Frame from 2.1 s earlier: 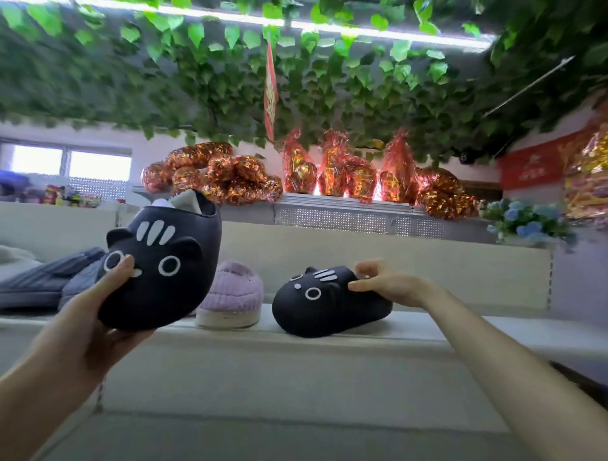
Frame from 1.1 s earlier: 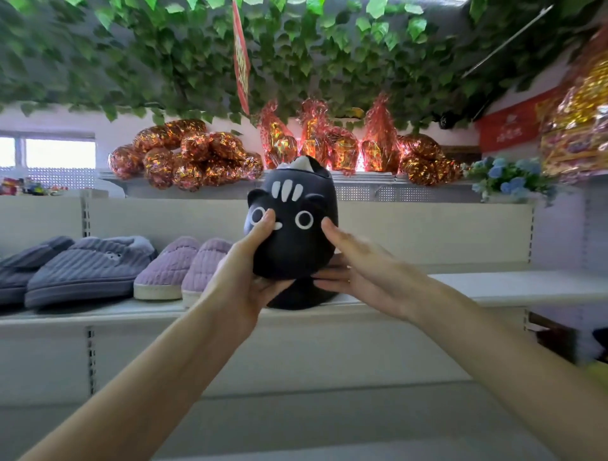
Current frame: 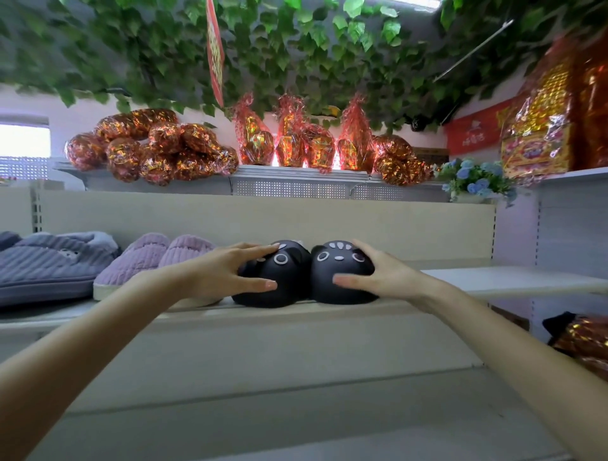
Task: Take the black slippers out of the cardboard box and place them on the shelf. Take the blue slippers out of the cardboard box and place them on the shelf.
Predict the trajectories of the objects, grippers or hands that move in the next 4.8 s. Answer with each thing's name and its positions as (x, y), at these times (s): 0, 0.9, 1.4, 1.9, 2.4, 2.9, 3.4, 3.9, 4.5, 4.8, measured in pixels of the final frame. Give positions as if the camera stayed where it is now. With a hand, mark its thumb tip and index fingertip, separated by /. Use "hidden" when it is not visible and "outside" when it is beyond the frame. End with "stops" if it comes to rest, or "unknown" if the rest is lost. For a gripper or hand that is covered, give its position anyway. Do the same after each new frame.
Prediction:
black cat-face slipper: (275, 275) (268, 265) (234, 282) hidden hidden hidden hidden hidden hidden hidden
black cat-face slipper: (342, 271) (315, 264) hidden hidden hidden hidden hidden hidden hidden hidden
left hand: (280, 281)/(282, 246) (279, 271)/(269, 236) (176, 326)/(182, 272) unknown
right hand: (333, 278)/(339, 249) (314, 275)/(311, 242) (237, 333)/(244, 254) unknown

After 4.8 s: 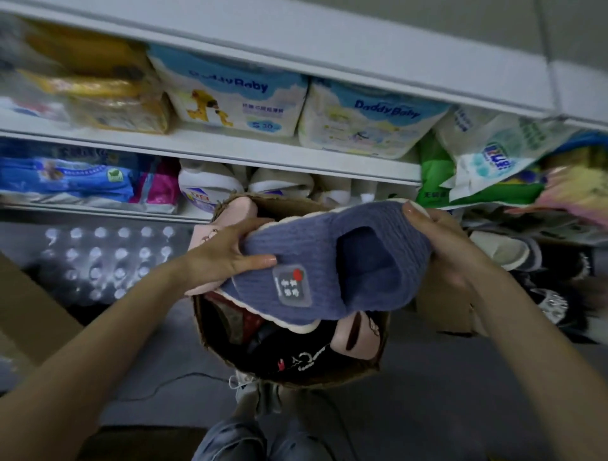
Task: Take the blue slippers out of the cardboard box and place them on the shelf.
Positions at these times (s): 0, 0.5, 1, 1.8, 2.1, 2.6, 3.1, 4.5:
blue knit slipper: (328, 264) (219, 269) (122, 301) (110, 290) outside hidden hidden hidden
blue knit slipper: (296, 324) (296, 324) (255, 295) (279, 304) hidden hidden hidden hidden
left hand: (287, 255)/(281, 228) (172, 312)/(184, 286) (111, 337)/(109, 328) (81, 361)/(110, 318) outside unknown
right hand: (402, 208)/(382, 211) (295, 171)/(273, 188) (276, 273)/(285, 280) (284, 280)/(293, 288) (160, 424)/(218, 274) unknown

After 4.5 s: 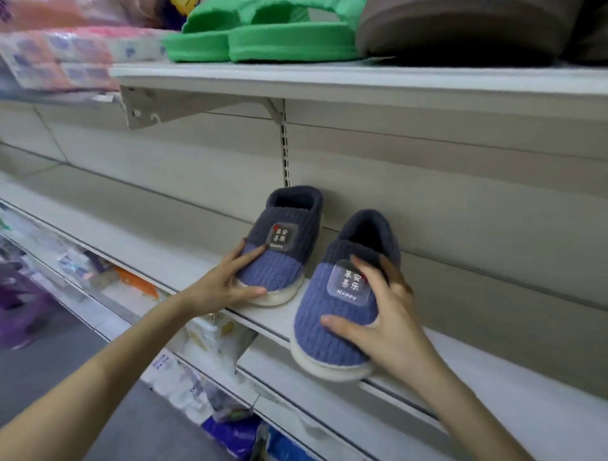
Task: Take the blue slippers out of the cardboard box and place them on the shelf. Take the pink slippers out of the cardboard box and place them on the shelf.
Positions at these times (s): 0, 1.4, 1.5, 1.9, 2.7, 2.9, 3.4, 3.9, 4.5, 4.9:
blue knit slipper: (347, 293) (343, 266) stops
left hand: (266, 289)/(265, 244) outside/(398, 419) outside outside outside outside outside outside outside outside
right hand: (319, 322)/(347, 251) outside outside unknown

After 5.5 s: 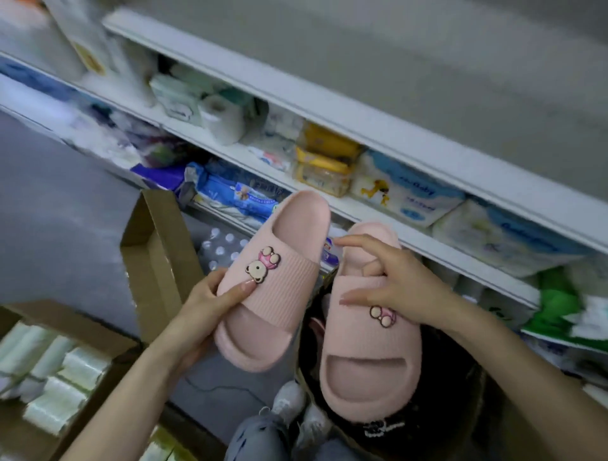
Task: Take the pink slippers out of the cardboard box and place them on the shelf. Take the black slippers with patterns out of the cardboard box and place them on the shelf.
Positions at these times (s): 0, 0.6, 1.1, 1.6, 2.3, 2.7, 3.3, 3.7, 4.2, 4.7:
pink bear slide slipper: (274, 278) (356, 115) outside outside outside outside outside outside outside hidden
pink bear slide slipper: (371, 323) (573, 295) (572, 3) outside outside outside outside outside outside hidden
right hand: (338, 301)/(333, 246) (493, 153)/(543, 132) outside outside outside outside outside outside outside (448, 407)/(473, 377)

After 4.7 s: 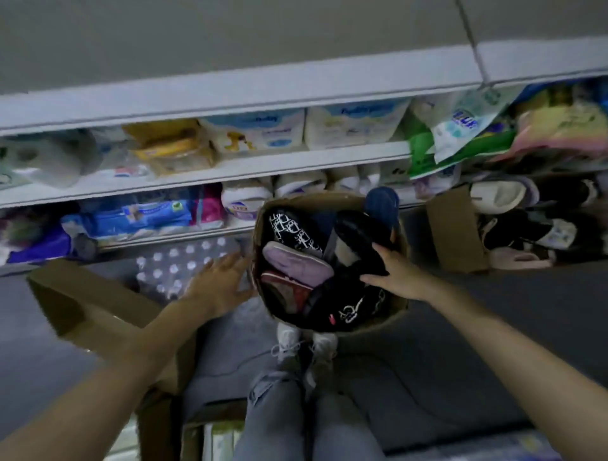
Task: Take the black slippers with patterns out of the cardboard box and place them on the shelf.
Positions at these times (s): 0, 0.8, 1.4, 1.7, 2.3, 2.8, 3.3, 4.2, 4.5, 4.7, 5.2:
black fuzzy slipper with white laces: (344, 304) (335, 298) (320, 284) (315, 266) (273, 225) (289, 243) (294, 250) (205, 212) outside hidden outside
black fuzzy slipper with white pom-pom figure: (363, 238) (363, 238) (363, 238) (363, 238) (361, 235) (356, 252) (359, 256) (361, 232) outside hidden outside
left hand: (261, 287)/(253, 249) (310, 318)/(302, 300) (305, 296)/(301, 268) (305, 273)/(299, 254) (261, 235)/(266, 232) (282, 246)/(274, 246) (283, 253)/(276, 249) (186, 272)/(165, 223) unknown
right hand: (358, 276)/(372, 241) (340, 299)/(347, 294) (326, 264)/(324, 261) (320, 246)/(320, 242) (363, 215)/(367, 213) (345, 259)/(351, 265) (361, 250)/(382, 254) (355, 253)/(342, 183) unknown

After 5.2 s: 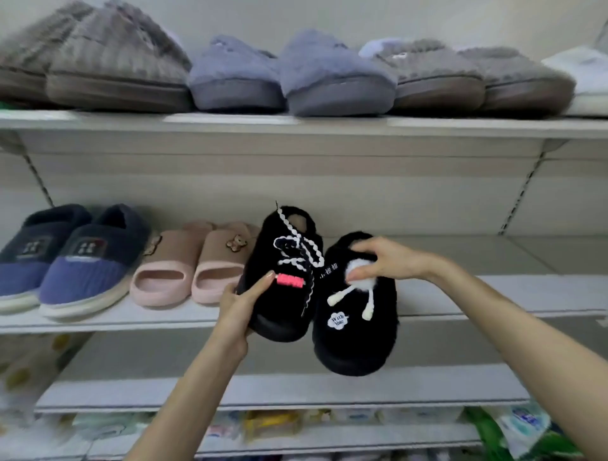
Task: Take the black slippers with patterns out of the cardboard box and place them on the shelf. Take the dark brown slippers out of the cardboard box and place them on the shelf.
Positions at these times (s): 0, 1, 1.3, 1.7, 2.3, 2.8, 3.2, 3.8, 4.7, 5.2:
black fuzzy slipper with white laces: (283, 273) (284, 267) (286, 261) (285, 257) (284, 256) (284, 256) hidden hidden hidden hidden
black fuzzy slipper with white pom-pom figure: (355, 304) (351, 282) (348, 273) (346, 267) (349, 267) (349, 267) hidden hidden hidden hidden
left hand: (276, 274)/(267, 275) (302, 313)/(268, 249) (299, 306)/(279, 243) (295, 299)/(270, 243) (319, 308)/(307, 252) outside/(396, 423) outside outside outside outside
right hand: (340, 277)/(357, 269) (347, 328)/(364, 264) (345, 314)/(360, 256) (345, 305)/(358, 251) (375, 338)/(380, 275) outside/(461, 416) outside outside outside outside

